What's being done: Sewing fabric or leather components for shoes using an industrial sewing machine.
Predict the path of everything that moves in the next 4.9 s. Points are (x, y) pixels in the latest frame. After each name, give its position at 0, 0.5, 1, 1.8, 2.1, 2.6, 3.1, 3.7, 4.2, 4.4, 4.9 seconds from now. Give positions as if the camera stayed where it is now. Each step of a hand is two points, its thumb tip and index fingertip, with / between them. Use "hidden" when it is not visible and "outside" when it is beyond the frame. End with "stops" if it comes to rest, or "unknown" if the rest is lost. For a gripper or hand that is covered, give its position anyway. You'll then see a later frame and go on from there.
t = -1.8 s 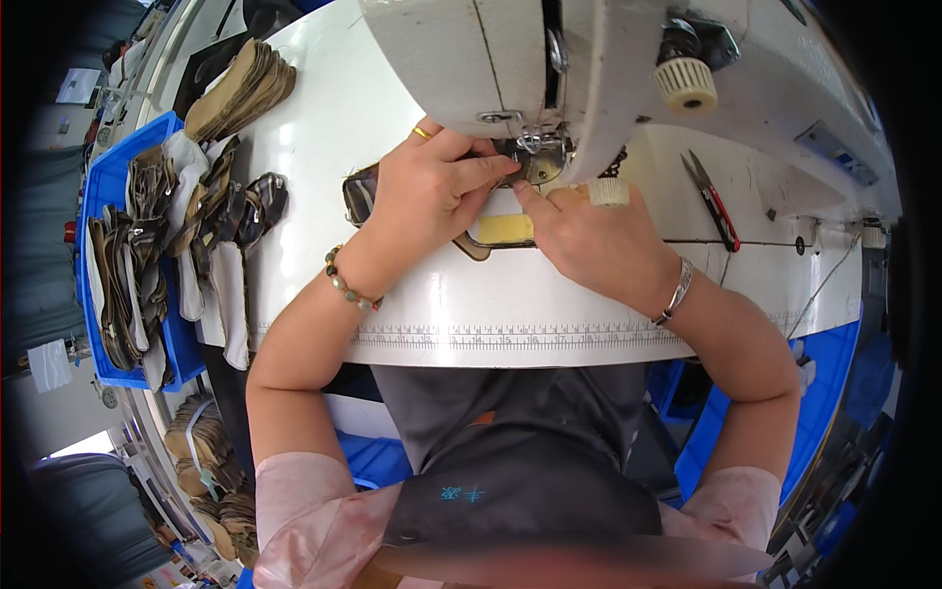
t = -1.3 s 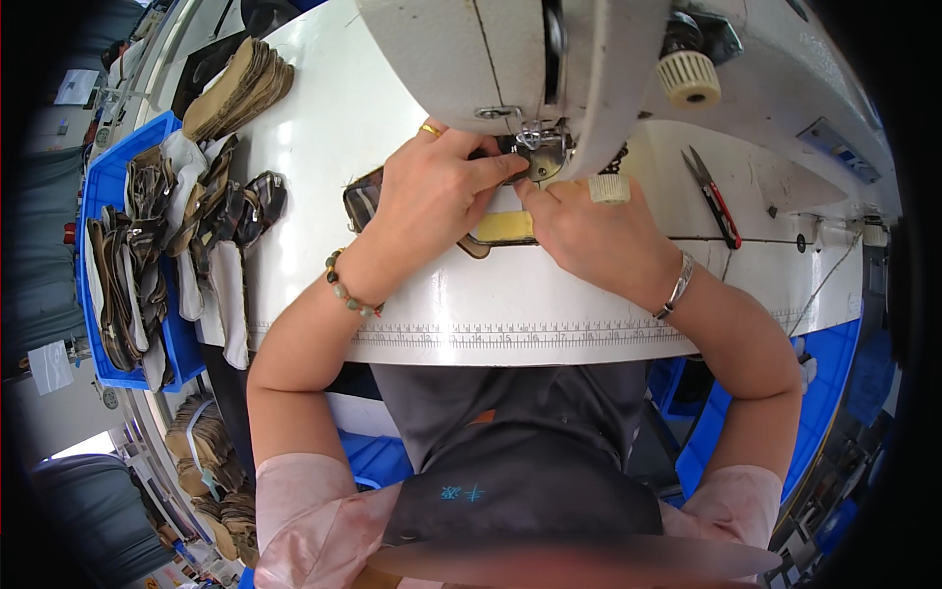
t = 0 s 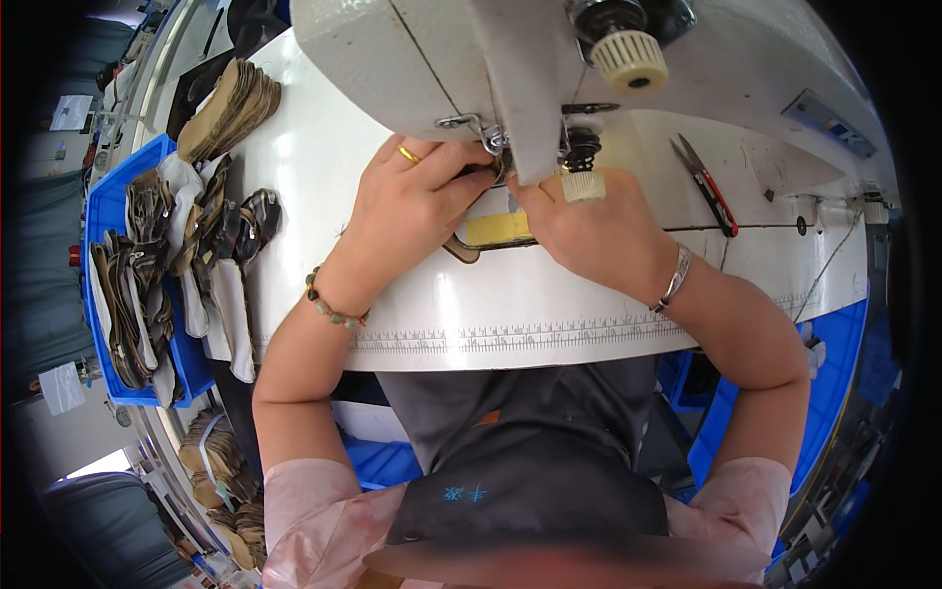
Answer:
brown plaid zippered fabric piece: (439, 197) (427, 197) (446, 220) (456, 256) (453, 251) (458, 250) (459, 247) (455, 244) (464, 244) stops
left hand: (471, 191)/(491, 177) (474, 184)/(495, 165) (481, 187)/(505, 169) (479, 205)/(503, 192) (472, 204)/(496, 186) (477, 194)/(499, 178) (481, 182)/(499, 174) (479, 182)/(498, 166) (486, 173)/(510, 159) (490, 176)/(510, 163) (491, 172)/(507, 153)
right hand: (527, 207)/(542, 208) (543, 212)/(544, 210) (543, 204)/(554, 205) (548, 201)/(562, 204) (551, 190)/(561, 194) (555, 207)/(561, 208) (557, 198)/(571, 191) (556, 204)/(567, 200) (556, 200)/(566, 201) (557, 199)/(566, 200) (552, 200)/(571, 194)

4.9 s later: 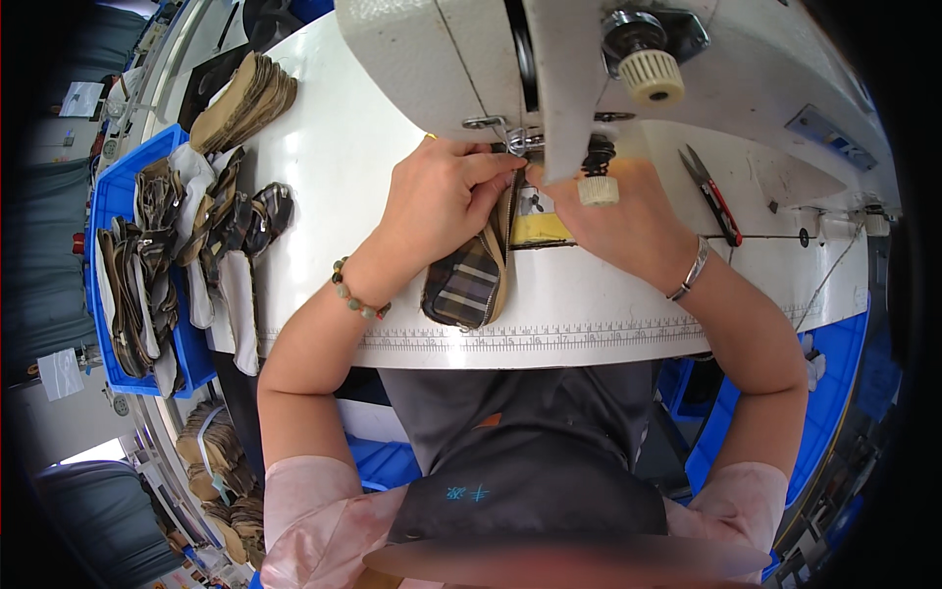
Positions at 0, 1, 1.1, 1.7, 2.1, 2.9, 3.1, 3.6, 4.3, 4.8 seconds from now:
brown plaid zippered fabric piece: (478, 246) (488, 254) (494, 254) (503, 238) (491, 234) (479, 339) (488, 348) (493, 401) (413, 346) (404, 340)
left hand: (500, 176)/(517, 158) (485, 200)/(506, 179) (487, 207)/(513, 183) (486, 179)/(508, 163) (475, 192)/(493, 178) (486, 384)/(507, 373) (500, 397)/(503, 390) (440, 346)/(460, 352) (327, 331)/(333, 320) (327, 330)/(331, 320)
right hand: (560, 206)/(578, 200) (549, 235)/(550, 226) (551, 236)/(553, 229) (553, 217)/(551, 211) (556, 213)/(559, 208) (509, 346)/(493, 327) (519, 345)/(501, 342) (517, 364)/(497, 365) (496, 403)/(486, 375) (485, 400)/(488, 364)

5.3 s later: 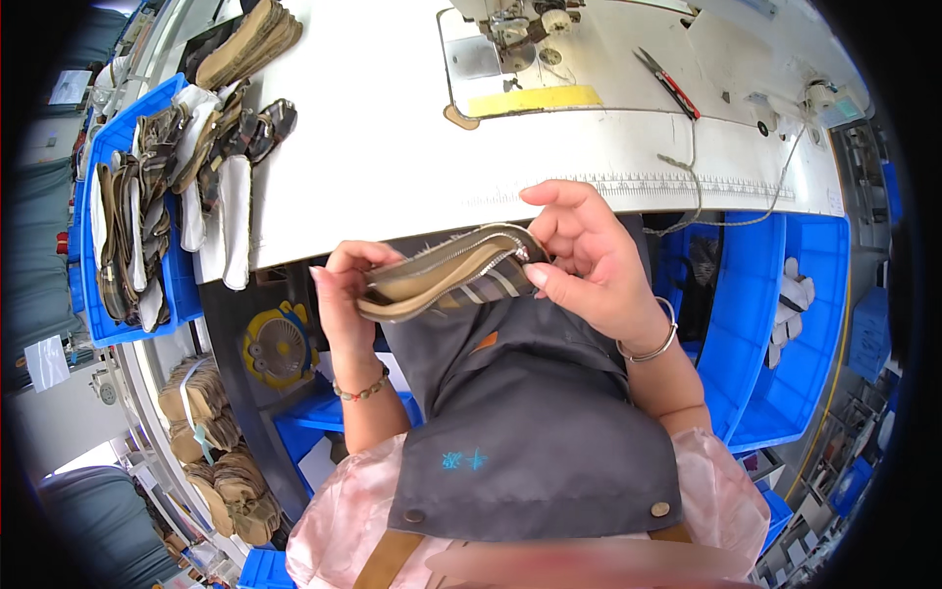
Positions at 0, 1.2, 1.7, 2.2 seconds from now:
brown plaid zippered fabric piece: (449, 272) (496, 305) (501, 298) (519, 294)
left hand: (306, 265)/(381, 263) (498, 270)/(499, 259) (485, 253)/(503, 257) (485, 258)/(502, 265)
right hand: (532, 274)/(523, 198) (526, 273)/(519, 222) (536, 260)/(538, 221) (587, 245)/(594, 205)

